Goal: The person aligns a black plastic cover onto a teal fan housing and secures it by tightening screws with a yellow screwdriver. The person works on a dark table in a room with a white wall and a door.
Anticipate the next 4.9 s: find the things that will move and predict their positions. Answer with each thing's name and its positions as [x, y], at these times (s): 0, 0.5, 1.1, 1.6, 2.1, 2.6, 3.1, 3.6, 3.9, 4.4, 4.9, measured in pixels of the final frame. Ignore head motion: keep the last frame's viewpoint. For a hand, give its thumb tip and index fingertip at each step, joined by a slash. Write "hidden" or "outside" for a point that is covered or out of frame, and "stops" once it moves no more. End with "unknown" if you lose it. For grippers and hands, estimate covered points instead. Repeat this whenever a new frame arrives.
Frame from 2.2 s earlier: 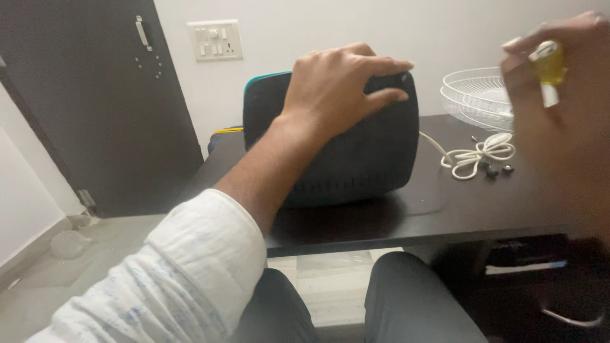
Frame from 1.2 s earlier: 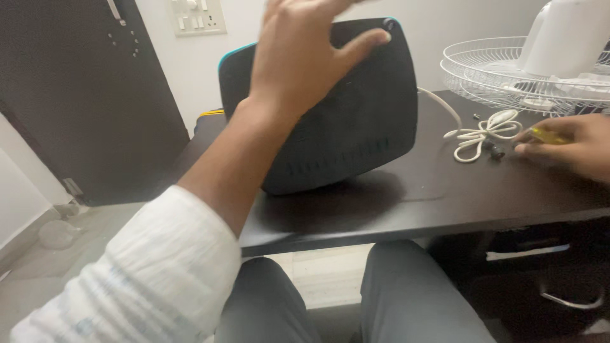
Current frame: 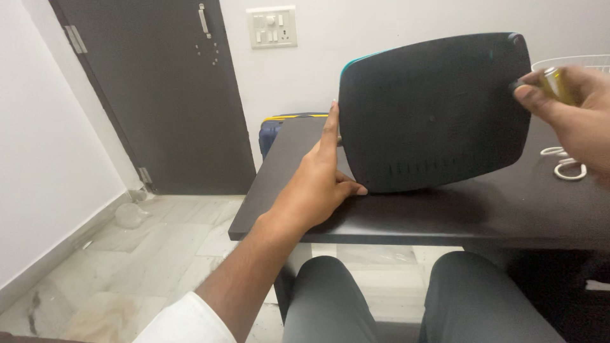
yellow screwdriver: [559, 90] [541, 109] [542, 114] [546, 108] [458, 87] [394, 88] [391, 72] [396, 63] [392, 68] [394, 68] [435, 75]
small black rubber foot with screw: [516, 88] [499, 104] [499, 113] [508, 105] [417, 86] [362, 85] [355, 83] [358, 81] [357, 79] [356, 78] [350, 85]
left hand: [357, 187]/[330, 101] [350, 137]/[345, 89] [363, 117]/[335, 60] [361, 99]/[348, 66] [361, 103]/[344, 72] [362, 105]/[346, 67] [365, 106]/[348, 69] [364, 108]/[346, 69] [363, 110]/[343, 72] [361, 103]/[348, 69] [354, 99]/[345, 74]
right hand: [522, 93]/[527, 87] [503, 114]/[508, 106] [498, 120]/[507, 112] [502, 113]/[508, 107] [418, 94]/[421, 88] [366, 84]/[374, 79] [362, 82]/[377, 73] [363, 79]/[374, 75] [362, 81]/[380, 79] [356, 78]/[372, 72] [421, 46]/[408, 57]

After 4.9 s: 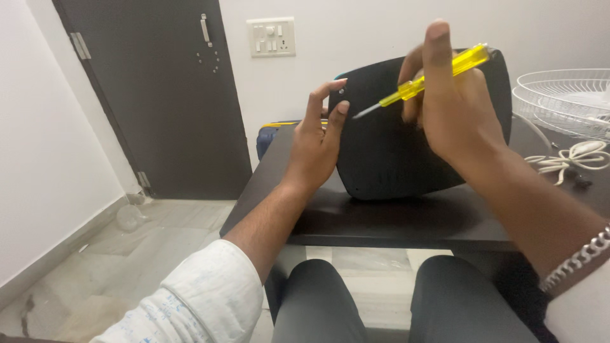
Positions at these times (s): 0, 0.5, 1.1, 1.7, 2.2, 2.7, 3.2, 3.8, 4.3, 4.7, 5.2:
teal fan housing with black cover: [422, 125] [419, 124] [419, 123] [420, 123] [417, 122] [415, 119] [414, 121] [405, 122] [405, 120] [405, 123] [403, 125]
yellow screwdriver: [419, 84] [378, 122] [376, 122] [379, 120] [370, 113] [352, 107] [361, 114] [406, 67] [408, 98] [378, 88] [386, 89]
small black rubber foot with screw: [340, 92] [337, 92] [339, 91] [339, 92] [335, 92] [333, 94] [331, 96] [327, 92] [323, 87] [332, 87] [349, 95]
left hand: [346, 105]/[337, 82] [344, 101]/[338, 83] [344, 101]/[340, 81] [346, 101]/[340, 82] [341, 102]/[337, 83] [333, 101]/[330, 90] [331, 102]/[330, 89] [337, 93]/[331, 79] [331, 93]/[323, 82] [337, 95]/[330, 81] [350, 103]/[350, 77]
right hand: [406, 57]/[395, 66] [357, 125]/[357, 105] [355, 128]/[353, 103] [356, 132]/[352, 108] [350, 127]/[344, 104] [341, 115]/[327, 98] [344, 125]/[337, 107] [370, 64]/[377, 61] [380, 93]/[362, 82] [351, 91]/[341, 89] [354, 97]/[349, 90]

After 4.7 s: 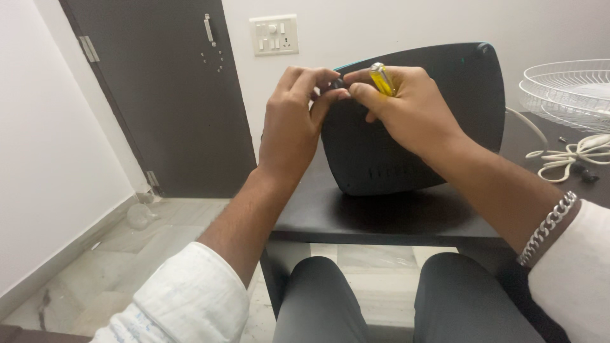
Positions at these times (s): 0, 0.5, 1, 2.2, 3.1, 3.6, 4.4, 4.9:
teal fan housing with black cover: [413, 119] [410, 121] [408, 118] [406, 125] [406, 121] [411, 122] [421, 121] [426, 122]
yellow screwdriver: [384, 84] [392, 85] [461, 99] [503, 130] [507, 116] [420, 102] [359, 68] [365, 65]
small black rubber foot with screw: [337, 84] [355, 92] [427, 99] [462, 133] [467, 120] [384, 105] [335, 81] [341, 79]
left hand: [342, 92]/[335, 78] [355, 100]/[355, 73] [330, 151]/[315, 124] [322, 119]/[321, 118] [323, 111]/[310, 94] [328, 114]/[324, 88] [333, 114]/[331, 86] [340, 115]/[333, 86]
right hand: [357, 87]/[347, 86] [360, 94]/[354, 86] [429, 107]/[435, 101] [469, 137]/[464, 137] [473, 126]/[473, 124] [390, 111]/[394, 102] [343, 84]/[349, 70] [346, 88]/[356, 72]

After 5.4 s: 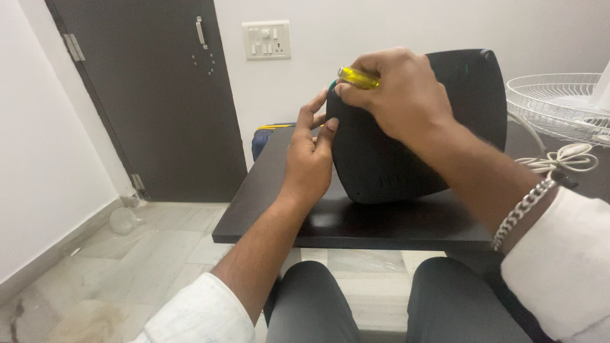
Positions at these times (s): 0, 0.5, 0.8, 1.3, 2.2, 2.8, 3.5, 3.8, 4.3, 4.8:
yellow screwdriver: [362, 80] [352, 101] [356, 94] [383, 71] [387, 87] [371, 82] [360, 83] [358, 82] [360, 79] [366, 77]
small black rubber foot with screw: [337, 85] [344, 83] [347, 82] [354, 80] [358, 95] [347, 90] [339, 90] stops
left hand: [334, 118]/[326, 91] [361, 149]/[321, 99] [359, 145]/[326, 131] [349, 142]/[331, 132] [341, 140]/[316, 96] [350, 136]/[331, 88] [346, 140]/[326, 93] [342, 140]/[322, 94] [346, 142]/[315, 97] [345, 140]/[325, 95]
right hand: [341, 89]/[351, 76] [340, 110]/[341, 87] [346, 106]/[350, 83] [359, 80]/[356, 78] [363, 96]/[362, 86] [353, 89]/[353, 79] [344, 95]/[349, 87] [339, 98]/[348, 77] [339, 96]/[350, 81] [342, 94]/[350, 86]

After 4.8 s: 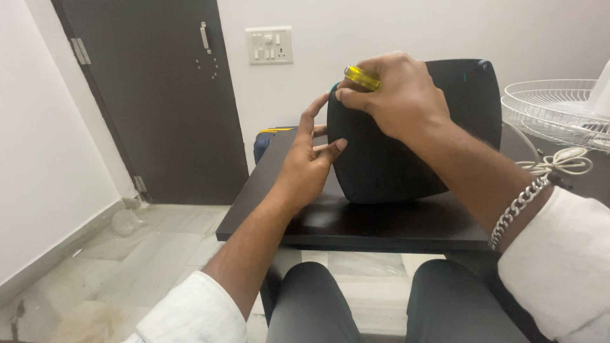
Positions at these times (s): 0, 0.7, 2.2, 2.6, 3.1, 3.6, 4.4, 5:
teal fan housing with black cover: [415, 131] [414, 129] [408, 128] [409, 128] [409, 128] [405, 128] stops
yellow screwdriver: [365, 79] [367, 78] [369, 119] [369, 114] [351, 95] [346, 99] [314, 151] [320, 130]
small black rubber foot with screw: [337, 91] [337, 91] [332, 93] [332, 93] [329, 94] [323, 95] stops
left hand: [345, 140]/[325, 96] [343, 138]/[322, 92] [338, 130]/[326, 82] [341, 131]/[327, 82] [339, 126]/[322, 91] [334, 95]/[323, 82] [323, 104]/[323, 105] [334, 105]/[324, 91]
right hand: [342, 96]/[350, 87] [341, 92]/[352, 89] [342, 120]/[359, 108] [343, 112]/[357, 104] [329, 97]/[347, 88] [325, 105]/[341, 91] [310, 160]/[290, 141] [321, 153]/[319, 134]

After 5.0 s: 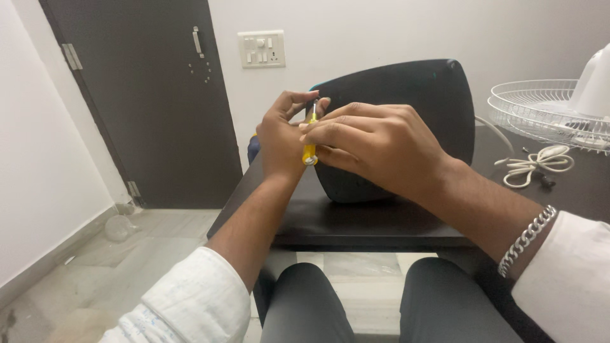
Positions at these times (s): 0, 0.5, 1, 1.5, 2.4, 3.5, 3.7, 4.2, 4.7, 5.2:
yellow screwdriver: [312, 136] [317, 134] [324, 130] [327, 124] hidden [314, 110] hidden hidden hidden [311, 116]
left hand: [326, 112]/[316, 97] [321, 110]/[315, 94] [322, 109]/[316, 95] [313, 112]/[313, 102] [311, 112]/[312, 105] [304, 112]/[308, 99] [309, 115]/[309, 103] [297, 107]/[302, 103] [302, 106]/[301, 94] [302, 111]/[307, 102]
right hand: [313, 159]/[311, 140] [321, 154]/[317, 135] [330, 149]/[322, 129] [327, 135]/[309, 118] [321, 129]/[302, 124] [310, 131]/[291, 127] [317, 137]/[294, 129] [313, 135]/[291, 124] [301, 147]/[281, 135] [302, 141]/[287, 137]

